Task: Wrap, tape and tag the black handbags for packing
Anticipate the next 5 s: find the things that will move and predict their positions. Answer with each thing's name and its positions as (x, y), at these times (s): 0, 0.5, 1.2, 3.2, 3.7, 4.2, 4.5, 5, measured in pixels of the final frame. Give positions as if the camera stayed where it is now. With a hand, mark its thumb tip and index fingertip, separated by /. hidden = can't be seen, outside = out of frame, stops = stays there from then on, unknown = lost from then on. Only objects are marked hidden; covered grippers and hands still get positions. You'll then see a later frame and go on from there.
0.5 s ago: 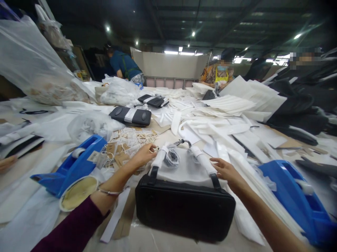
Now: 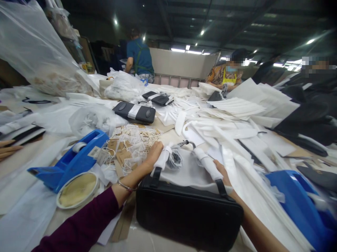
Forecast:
black handbag with wrapped handles: (189, 200) (185, 197) (194, 195) (187, 195) (195, 198) (194, 196) (197, 200) (190, 196)
left hand: (163, 151)/(164, 151) (164, 165)/(163, 160) (166, 200)/(160, 157) (160, 183)/(159, 168) unknown
right hand: (209, 172)/(209, 170) (213, 184)/(211, 174) (233, 187)/(227, 171) (173, 204)/(169, 187) (250, 216)/(245, 210) (246, 210)/(242, 179) (236, 216)/(233, 186) (222, 194)/(227, 190)

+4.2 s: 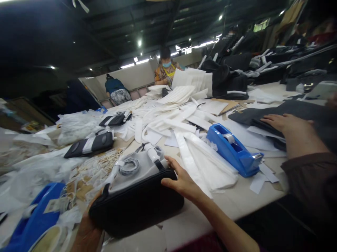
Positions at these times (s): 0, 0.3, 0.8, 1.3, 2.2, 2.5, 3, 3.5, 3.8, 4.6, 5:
black handbag with wrapped handles: (138, 193) (136, 195) (136, 194) (140, 192) (147, 196) (148, 196) (151, 195) (149, 196) (145, 198) (142, 196) (141, 196)
left hand: (100, 197)/(102, 188) (90, 210)/(106, 191) (110, 199)/(112, 193) (117, 190)/(119, 187) (137, 184)/(145, 176) (146, 176)/(151, 166) (146, 177)/(150, 167) (143, 178)/(149, 171) (142, 178)/(149, 171) (130, 172)/(133, 175) (123, 174)/(127, 173)
right hand: (163, 180)/(165, 158) (159, 189)/(160, 167) (155, 178)/(163, 171) (157, 174)/(165, 173) (159, 177)/(167, 176) (153, 164)/(158, 153) (153, 157)/(158, 150) (150, 158)/(153, 156) (148, 159)/(148, 152) (140, 169)/(135, 164) (134, 170)/(128, 166)

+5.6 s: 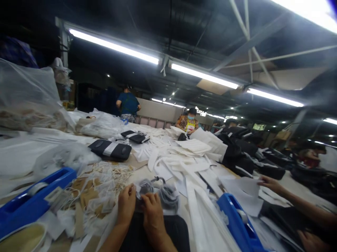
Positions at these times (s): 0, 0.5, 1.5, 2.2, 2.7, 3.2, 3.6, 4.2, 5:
black handbag with wrapped handles: (155, 223) (155, 218) (156, 235) (154, 232) (152, 235) (150, 237) (152, 234) stops
left hand: (135, 187)/(135, 187) (140, 187)/(138, 189) (138, 189)/(137, 191) (168, 201)/(174, 193) (170, 206)/(172, 203) (169, 213)/(176, 214) (162, 200)/(170, 197) (152, 209)/(159, 205) (156, 220)/(156, 216)
right hand: (147, 207)/(140, 197) (145, 205)/(140, 197) (141, 208)/(133, 207) (168, 225)/(160, 226) (174, 195)/(178, 186) unknown

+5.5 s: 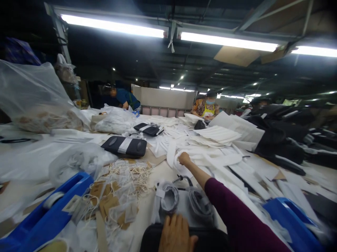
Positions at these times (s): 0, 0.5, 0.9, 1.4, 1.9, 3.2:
black handbag with wrapped handles: (184, 230) (187, 233) outside outside outside outside
white foam strip: (185, 162) (211, 178) (248, 199) (255, 248) (240, 238) hidden
left hand: (192, 235)/(187, 228) (195, 248)/(188, 230) outside/(193, 235) outside/(199, 232) outside/(202, 232) outside/(202, 233)

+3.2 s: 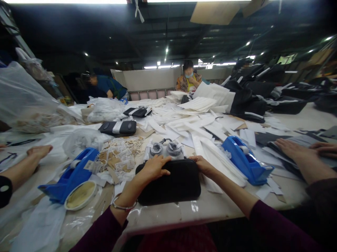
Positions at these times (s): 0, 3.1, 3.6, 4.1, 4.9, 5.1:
black handbag with wrapped handles: (168, 175) hidden hidden (171, 168) (174, 169) (174, 168)
brown hang tag with string: hidden hidden hidden (117, 131) (180, 140) (182, 141)
right hand: (190, 166)/(188, 165) (131, 141)/(129, 143) (129, 139)/(127, 140) (123, 111)/(121, 108) (171, 127)/(173, 125) (172, 139)/(172, 137)

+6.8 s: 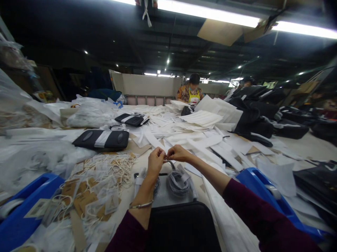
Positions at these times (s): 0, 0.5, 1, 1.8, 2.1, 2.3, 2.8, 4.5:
black handbag with wrapped handles: (176, 210) (175, 210) (176, 210) (177, 213) (176, 213) (175, 213) (175, 216) (167, 221)
brown hang tag with string: (180, 168) (178, 160) (170, 157) (175, 156) (178, 154) (185, 156) (193, 152) hidden
left hand: (166, 152)/(165, 154) (166, 151)/(164, 152) (161, 153)/(161, 148) (171, 158)/(173, 157) (172, 157)/(174, 158) (171, 162)/(177, 160) (168, 170)/(178, 167) (169, 173)/(171, 173)
right hand: (171, 159)/(168, 160) (170, 155)/(172, 158) (174, 155)/(175, 155) (181, 163)/(180, 159) (179, 159)/(178, 158) (187, 157)/(186, 159) (196, 147)/(197, 151) unknown

